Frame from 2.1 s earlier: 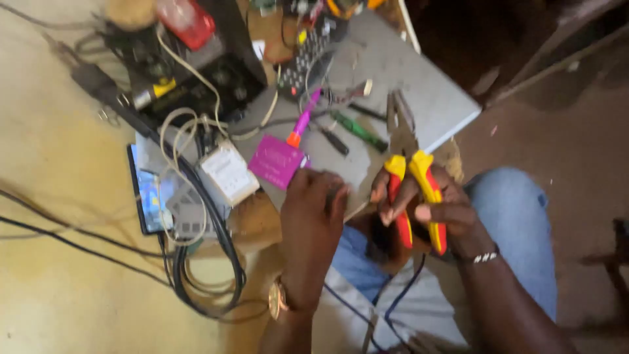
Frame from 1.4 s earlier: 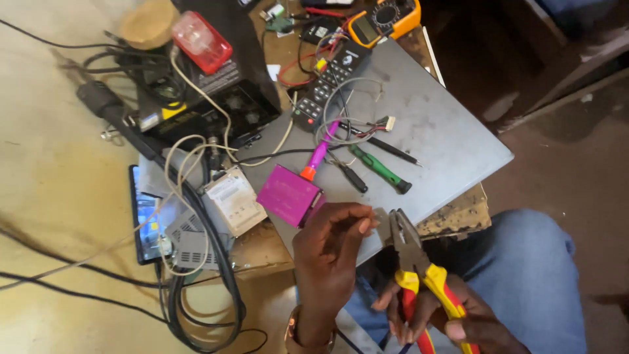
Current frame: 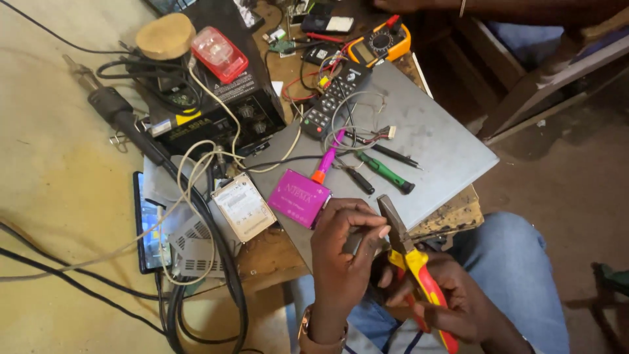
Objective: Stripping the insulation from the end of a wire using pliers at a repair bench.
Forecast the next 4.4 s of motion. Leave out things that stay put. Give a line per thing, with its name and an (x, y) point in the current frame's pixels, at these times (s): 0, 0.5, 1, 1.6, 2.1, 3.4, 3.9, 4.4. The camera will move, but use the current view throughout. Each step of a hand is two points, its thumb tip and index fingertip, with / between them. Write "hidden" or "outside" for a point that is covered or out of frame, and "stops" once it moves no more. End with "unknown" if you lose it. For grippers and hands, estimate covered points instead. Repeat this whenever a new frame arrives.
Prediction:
red and yellow pliers: (412, 264) (415, 262) (416, 266) (423, 267) (426, 262) (422, 259) stops
thin black wire: (358, 242) (362, 243) (361, 241) (368, 244) (372, 249) (367, 245) (366, 246) (361, 245)
right hand: (410, 302)/(384, 306) (424, 302)/(386, 303) (418, 306)/(384, 302) (434, 310)/(395, 307) (449, 311)/(402, 310) (434, 295)/(405, 308) (432, 294)/(403, 305) (428, 297)/(424, 316)

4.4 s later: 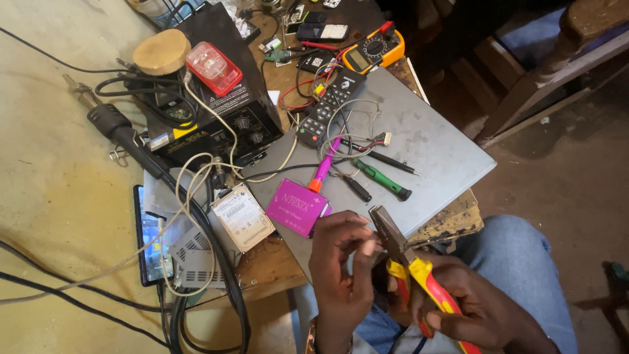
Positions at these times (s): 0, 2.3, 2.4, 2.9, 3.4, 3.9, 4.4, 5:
red and yellow pliers: (413, 271) outside outside outside outside outside (406, 352) outside
thin black wire: (354, 258) outside outside hidden hidden hidden outside outside
left hand: (366, 240)/(368, 231) outside outside outside outside outside outside outside
right hand: (421, 311)/(420, 329) outside/(390, 343) outside outside/(373, 343) outside/(370, 321) outside/(373, 318) outside/(368, 303) outside/(360, 321)

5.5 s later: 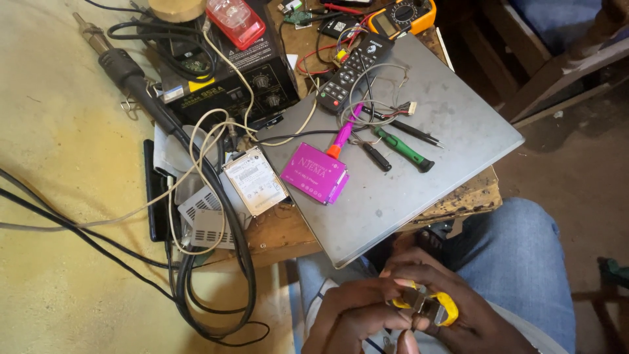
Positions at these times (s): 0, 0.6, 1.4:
thin black wire: (385, 342) (389, 340) (398, 338)
left hand: (410, 316)/(417, 317) (425, 308)/(419, 310) (420, 313)/(418, 315)

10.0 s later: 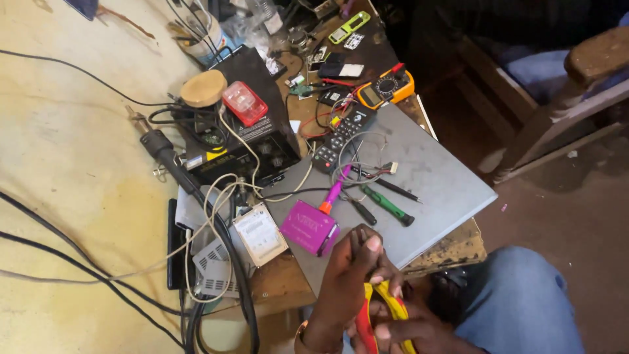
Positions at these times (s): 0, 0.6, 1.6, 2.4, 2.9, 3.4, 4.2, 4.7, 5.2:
red and yellow pliers: (379, 293) (377, 302) (381, 304) (386, 305) (381, 300) (390, 305) (409, 294) (416, 306) (403, 305)
thin black wire: hidden hidden hidden hidden hidden hidden (372, 290) (380, 307) (370, 304)
left hand: (377, 237)/(376, 259) (378, 248)/(376, 272) (386, 245)/(376, 276) (385, 242)/(379, 273) (380, 238)/(376, 273) (394, 244)/(388, 281) (386, 284)/(378, 274) (396, 292)/(389, 289) (381, 291)/(376, 289)
right hand: (378, 332)/(380, 286) (380, 337)/(365, 301) (371, 325)/(362, 297) (368, 329)/(370, 342) (369, 352)/(378, 353) (372, 327)/(370, 340) (388, 316)/(380, 296) (394, 320)/(392, 300) (388, 327)/(369, 292)

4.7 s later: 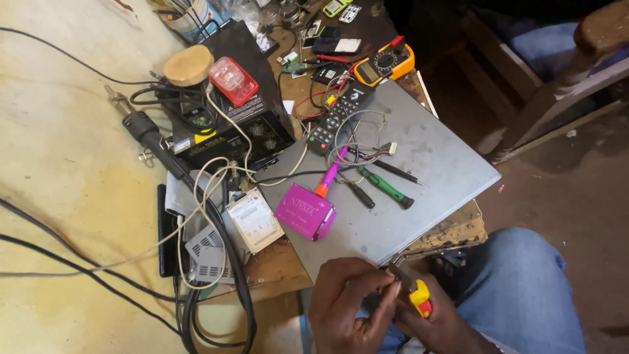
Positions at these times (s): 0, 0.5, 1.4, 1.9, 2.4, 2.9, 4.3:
red and yellow pliers: (414, 289) (402, 289) stops
thin black wire: (378, 293) (367, 289) (375, 293) (374, 294) (371, 292) stops
left hand: (395, 277)/(388, 274) (380, 276)/(374, 273) (384, 280)/(383, 278) (385, 279)/(384, 277) (385, 278)/(382, 277) (383, 278)/(380, 277) (380, 278)/(375, 272)
right hand: (392, 303)/(390, 283) (386, 311)/(366, 276) (403, 322)/(396, 281) (408, 327)/(399, 279) (405, 323)/(397, 278) (396, 313)/(371, 283) (404, 318)/(382, 262)

